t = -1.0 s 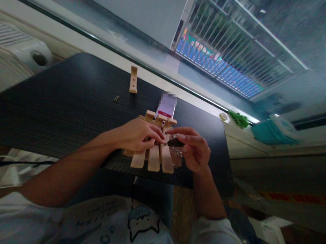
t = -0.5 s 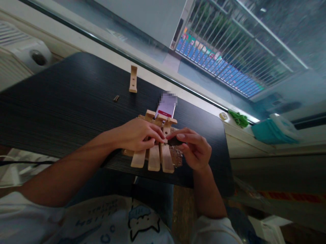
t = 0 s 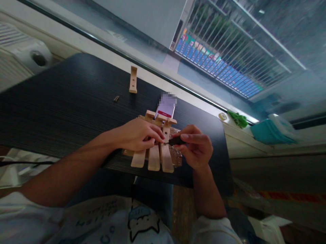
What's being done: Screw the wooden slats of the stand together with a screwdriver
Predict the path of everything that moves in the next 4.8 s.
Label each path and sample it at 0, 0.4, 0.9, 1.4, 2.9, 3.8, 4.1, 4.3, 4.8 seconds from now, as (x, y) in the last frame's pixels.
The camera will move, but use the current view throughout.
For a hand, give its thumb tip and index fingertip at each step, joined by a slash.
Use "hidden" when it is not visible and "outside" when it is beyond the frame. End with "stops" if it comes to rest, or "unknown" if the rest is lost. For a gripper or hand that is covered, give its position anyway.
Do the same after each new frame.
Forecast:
right hand: (174, 148)/(185, 137) (173, 147)/(186, 137) (177, 148)/(185, 136) (180, 147)/(178, 136) (172, 148)/(189, 137) (179, 147)/(181, 137) (179, 147)/(177, 137) (177, 148)/(181, 136) (174, 149)/(186, 138)

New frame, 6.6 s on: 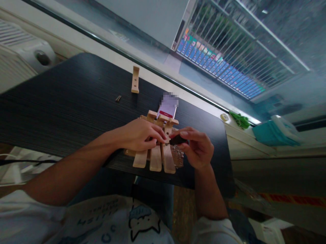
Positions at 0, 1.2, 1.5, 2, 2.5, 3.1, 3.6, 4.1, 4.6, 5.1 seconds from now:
right hand: (177, 147)/(181, 135) (173, 146)/(187, 136) (174, 148)/(187, 136) (181, 146)/(182, 137) (179, 149)/(179, 137) (175, 147)/(184, 136) (174, 147)/(188, 137) (173, 145)/(187, 136) (181, 145)/(183, 136) (177, 149)/(178, 138)

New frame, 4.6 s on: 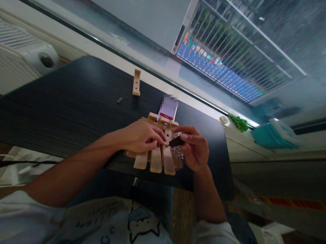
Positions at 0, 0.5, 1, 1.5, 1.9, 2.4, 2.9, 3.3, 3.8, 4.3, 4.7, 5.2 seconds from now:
right hand: (181, 147)/(183, 138) (178, 151)/(179, 139) (173, 154)/(186, 142) (172, 153)/(187, 141) (170, 150)/(186, 140) (180, 148)/(180, 137) (175, 152)/(179, 141) (174, 153)/(185, 140) (172, 152)/(185, 141) (179, 150)/(175, 138) (177, 148)/(175, 138) (172, 152)/(178, 139)

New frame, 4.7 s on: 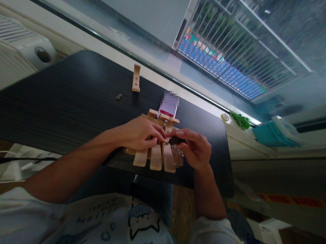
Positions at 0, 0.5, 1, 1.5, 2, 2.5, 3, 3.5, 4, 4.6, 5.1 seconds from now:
right hand: (177, 146)/(175, 135) (173, 150)/(179, 136) (171, 150)/(183, 138) (168, 148)/(183, 136) (179, 145)/(178, 133) (174, 148)/(179, 136) (172, 149)/(185, 137) (170, 145)/(185, 135) (171, 141)/(180, 131) (179, 143)/(175, 132) (178, 144)/(176, 133)

